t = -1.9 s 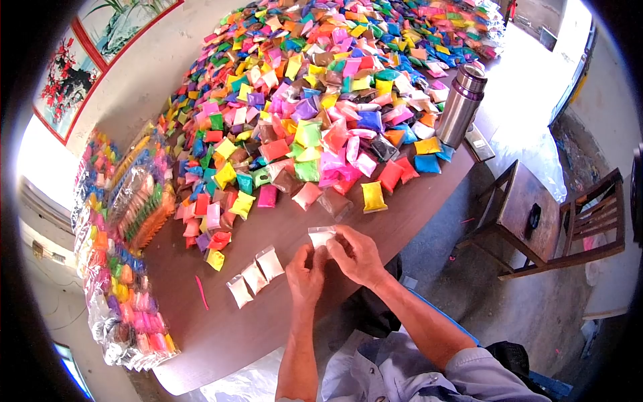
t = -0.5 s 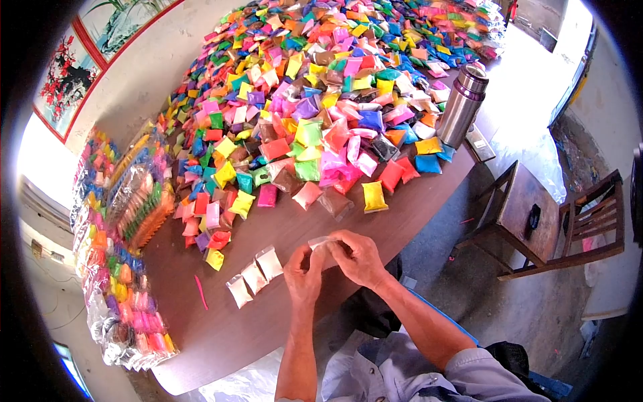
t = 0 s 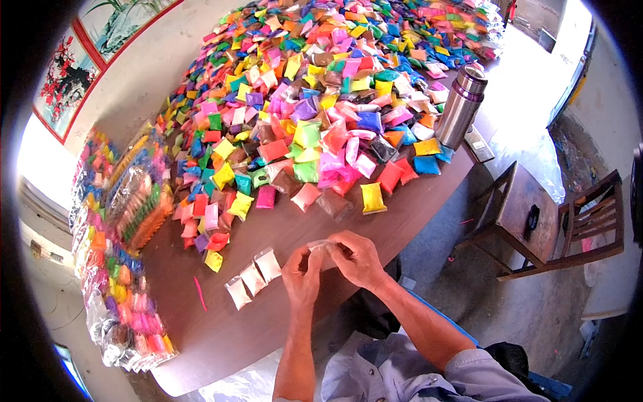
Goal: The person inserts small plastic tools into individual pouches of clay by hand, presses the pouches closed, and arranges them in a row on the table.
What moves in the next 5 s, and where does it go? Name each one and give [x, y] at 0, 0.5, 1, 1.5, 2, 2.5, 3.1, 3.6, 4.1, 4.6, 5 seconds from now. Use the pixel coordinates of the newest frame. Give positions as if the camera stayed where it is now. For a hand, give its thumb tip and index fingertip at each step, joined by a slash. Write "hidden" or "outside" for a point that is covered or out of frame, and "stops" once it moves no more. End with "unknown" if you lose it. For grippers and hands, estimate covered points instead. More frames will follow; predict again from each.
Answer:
pale pink clay pouch: [323, 251] [336, 240] [344, 240] [343, 241] [344, 242] [345, 235] [346, 227] [344, 223] stops
left hand: [316, 250]/[317, 248] [329, 229]/[331, 227] [334, 230]/[337, 229] [334, 230]/[336, 229] [335, 230]/[336, 229] [334, 227]/[337, 226] [337, 230]/[337, 229] [337, 229]/[335, 222] [339, 233]/[337, 223] stops
right hand: [331, 248]/[331, 241] [343, 230]/[343, 225] [349, 229]/[348, 226] [351, 226]/[350, 222] [351, 227]/[349, 223] [348, 229]/[348, 224] [349, 224]/[352, 225] [350, 225]/[353, 222] [352, 226]/[352, 222] [351, 225]/[354, 225] [347, 225]/[351, 221]

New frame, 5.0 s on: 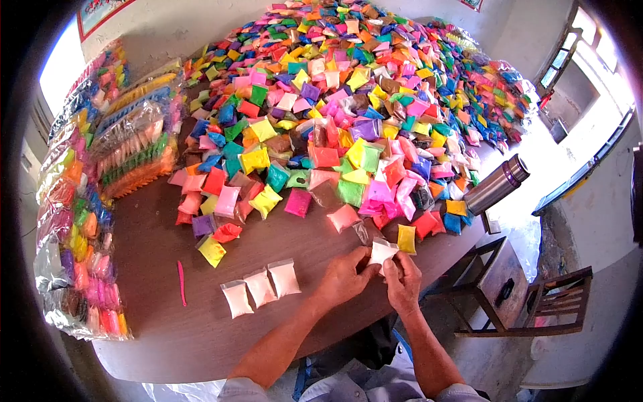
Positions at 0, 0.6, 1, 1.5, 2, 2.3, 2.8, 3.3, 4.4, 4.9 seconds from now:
pale pink clay pouch: [382, 254] [383, 256] [382, 259] [380, 264] [378, 270] [377, 274] stops

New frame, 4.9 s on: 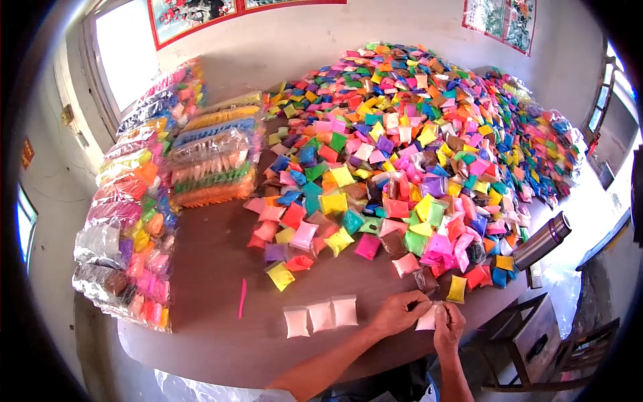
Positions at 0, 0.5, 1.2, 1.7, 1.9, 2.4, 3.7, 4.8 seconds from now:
pale pink clay pouch: [428, 318] [428, 315] [427, 314] [426, 308] [428, 304] stops

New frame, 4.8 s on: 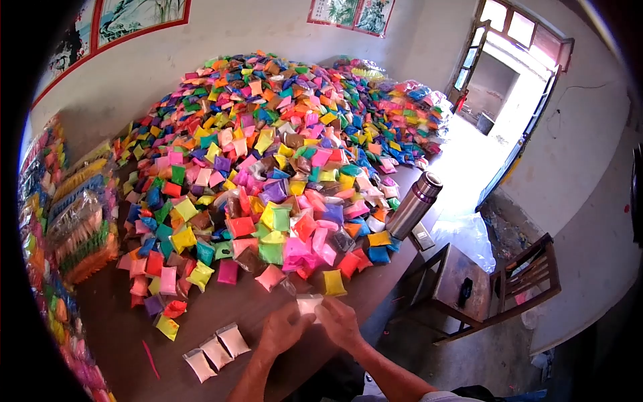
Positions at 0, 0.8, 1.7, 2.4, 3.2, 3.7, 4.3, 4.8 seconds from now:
pale pink clay pouch: [310, 307] [313, 303] [312, 309] [313, 317] [312, 329] [309, 330] [306, 331] [303, 327]
left hand: [313, 317]/[305, 310] [313, 314]/[303, 316] [310, 313]/[306, 311] [304, 310]/[305, 308] [305, 324]/[301, 320] [294, 328]/[292, 325] [296, 331]/[290, 330] [298, 330]/[293, 335]
right hand: [317, 306]/[318, 299] [321, 305]/[319, 302] [318, 308]/[317, 304] [315, 312]/[316, 306] [314, 318]/[311, 314] [312, 321]/[309, 316] stops

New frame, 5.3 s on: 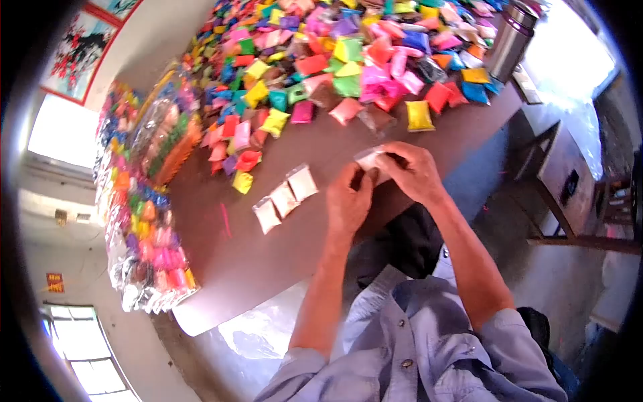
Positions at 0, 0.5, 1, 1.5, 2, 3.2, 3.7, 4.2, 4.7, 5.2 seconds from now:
pink plastic clay tool: [225, 220] [225, 220] [227, 218] [228, 216] [340, 187] [376, 158] [362, 170] [356, 171] [362, 176] [355, 176]
left hand: [372, 171]/[367, 170] [268, 206]/[265, 205] [222, 223]/[221, 224] [224, 225]/[225, 226] [328, 199]/[325, 192] [365, 158]/[361, 155] [354, 179]/[353, 178] [353, 181]/[350, 181] [353, 183]/[349, 183] [351, 187]/[348, 187]
right hand: [379, 158]/[379, 151] [378, 163]/[379, 157] [384, 161]/[386, 148] [393, 181]/[392, 173] [392, 181]/[390, 175] [392, 177]/[391, 167] stops

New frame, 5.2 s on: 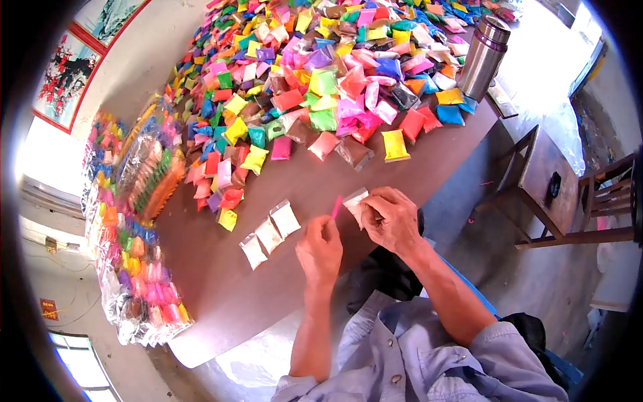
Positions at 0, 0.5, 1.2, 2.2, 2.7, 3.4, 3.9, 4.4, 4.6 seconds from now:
pink plastic clay tool: [336, 210] [341, 213] [346, 223] [345, 227] [332, 223] [342, 206] [352, 198] [357, 193] [350, 187]
left hand: [332, 222]/[329, 222] [335, 223]/[331, 223] [341, 236]/[338, 235] [337, 240]/[332, 238] [326, 237]/[324, 235] [329, 210]/[326, 206] [340, 201]/[337, 198] [346, 194]/[343, 191] [340, 193]/[338, 190]
right hand: [369, 209]/[366, 201] [369, 206]/[365, 199] [366, 204]/[367, 200] [365, 200]/[362, 193] [358, 220]/[358, 208] [366, 222]/[363, 217] stops

